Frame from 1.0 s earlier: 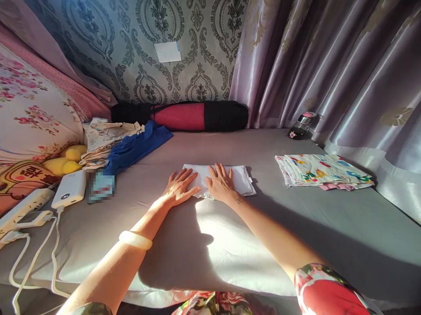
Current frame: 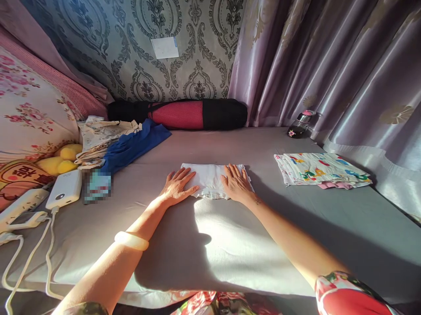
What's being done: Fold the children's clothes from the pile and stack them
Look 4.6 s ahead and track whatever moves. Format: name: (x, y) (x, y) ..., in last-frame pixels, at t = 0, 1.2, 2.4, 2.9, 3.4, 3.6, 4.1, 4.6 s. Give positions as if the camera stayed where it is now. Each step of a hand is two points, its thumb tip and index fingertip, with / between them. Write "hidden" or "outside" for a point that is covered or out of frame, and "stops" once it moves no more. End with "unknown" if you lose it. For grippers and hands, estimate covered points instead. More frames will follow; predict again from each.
folded white garment: (215, 180) (212, 180) (256, 169) (309, 161) (316, 164) (311, 166) (303, 166) (303, 166)
left hand: (196, 186)/(194, 173) (187, 174)/(181, 178) unknown
right hand: (223, 176)/(225, 167) (244, 175)/(247, 180) (302, 165)/(313, 170) (355, 151)/(356, 152) (367, 152)/(366, 151) (363, 159)/(361, 157) (336, 153)/(329, 154) (333, 156)/(329, 157)

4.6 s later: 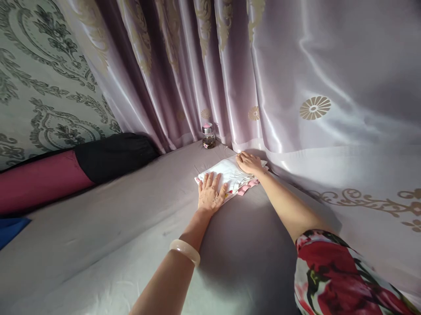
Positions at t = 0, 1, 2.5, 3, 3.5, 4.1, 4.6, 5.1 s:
blue Pepsi T-shirt: (10, 228) (10, 228) (10, 228) outside (1, 256) (63, 238) (66, 235) (84, 234)
left hand: (225, 185)/(220, 174) (222, 184)/(217, 176) outside outside unknown
right hand: (237, 157)/(237, 156) (219, 167)/(223, 160) unknown

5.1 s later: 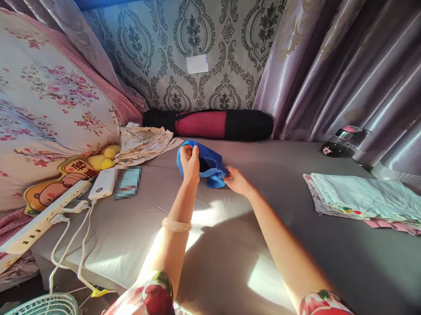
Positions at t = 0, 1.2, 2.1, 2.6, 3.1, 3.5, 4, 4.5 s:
blue Pepsi T-shirt: (207, 164) (227, 174) (228, 173) (230, 170) (239, 175) (240, 177) (238, 181) (233, 167)
right hand: (225, 178)/(221, 175) (242, 164)/(238, 156) (242, 158)/(239, 160) (245, 155)/(243, 156) (266, 150)/(263, 153) (261, 155)/(258, 157) (260, 158)/(258, 163) (278, 141)/(275, 141)

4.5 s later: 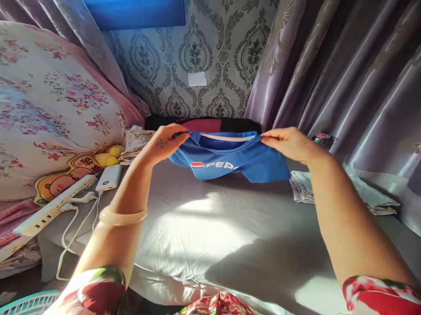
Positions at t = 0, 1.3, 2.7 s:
blue Pepsi T-shirt: (227, 159) (223, 144) (217, 190)
left hand: (188, 135)/(190, 136) (191, 101)/(194, 105) (195, 139)/(193, 139)
right hand: (258, 137)/(257, 138) (263, 103)/(258, 105) (246, 141)/(243, 143)

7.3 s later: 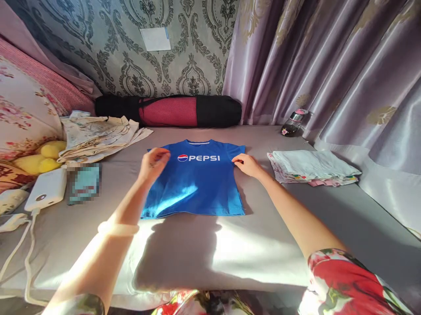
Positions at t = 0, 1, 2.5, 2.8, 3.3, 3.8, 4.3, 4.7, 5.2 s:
blue Pepsi T-shirt: (197, 178) (195, 177) (205, 180) (202, 182) (207, 176) (210, 180) (201, 179) stops
left hand: (170, 155)/(170, 154) (239, 209)/(239, 216) (166, 192)/(165, 188) (139, 201)/(144, 203) (152, 201)/(151, 204) (148, 207)/(154, 194) (144, 208)/(153, 204) (143, 209)/(151, 206) (139, 205)/(139, 200)
right hand: (236, 163)/(230, 163) (235, 165)/(228, 166) (217, 180)/(216, 168) (184, 166)/(182, 170) (155, 167)/(154, 163) (158, 158)/(156, 160) (168, 163)/(167, 156) (166, 171)/(170, 162) (145, 221)/(146, 203)

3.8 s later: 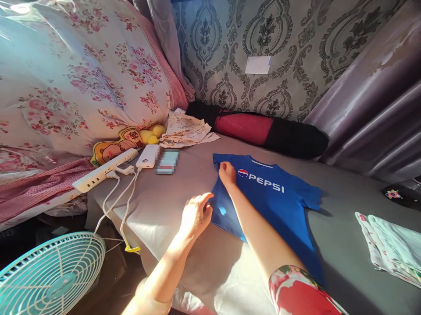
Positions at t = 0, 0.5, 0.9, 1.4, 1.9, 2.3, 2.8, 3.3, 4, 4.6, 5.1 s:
blue Pepsi T-shirt: (263, 208) (257, 203) (257, 203) (256, 202) stops
left hand: (206, 207)/(214, 196) (204, 206)/(211, 206) (203, 206)/(208, 207) (202, 201)/(201, 196) (225, 220)/(226, 206) (215, 217)/(216, 202) (269, 206)/(271, 199) (293, 193)/(291, 184) (294, 181)/(292, 174) (325, 214)/(308, 201) (314, 208)/(313, 200)
right hand: (222, 165)/(218, 165) (230, 172)/(228, 166) (225, 179)/(229, 171) (202, 219)/(204, 201) (252, 230)/(248, 214) (287, 232)/(285, 215) (285, 242)/(278, 222) (285, 253)/(273, 229) (283, 252)/(274, 230) (321, 236)/(311, 234) (304, 247)/(308, 256)

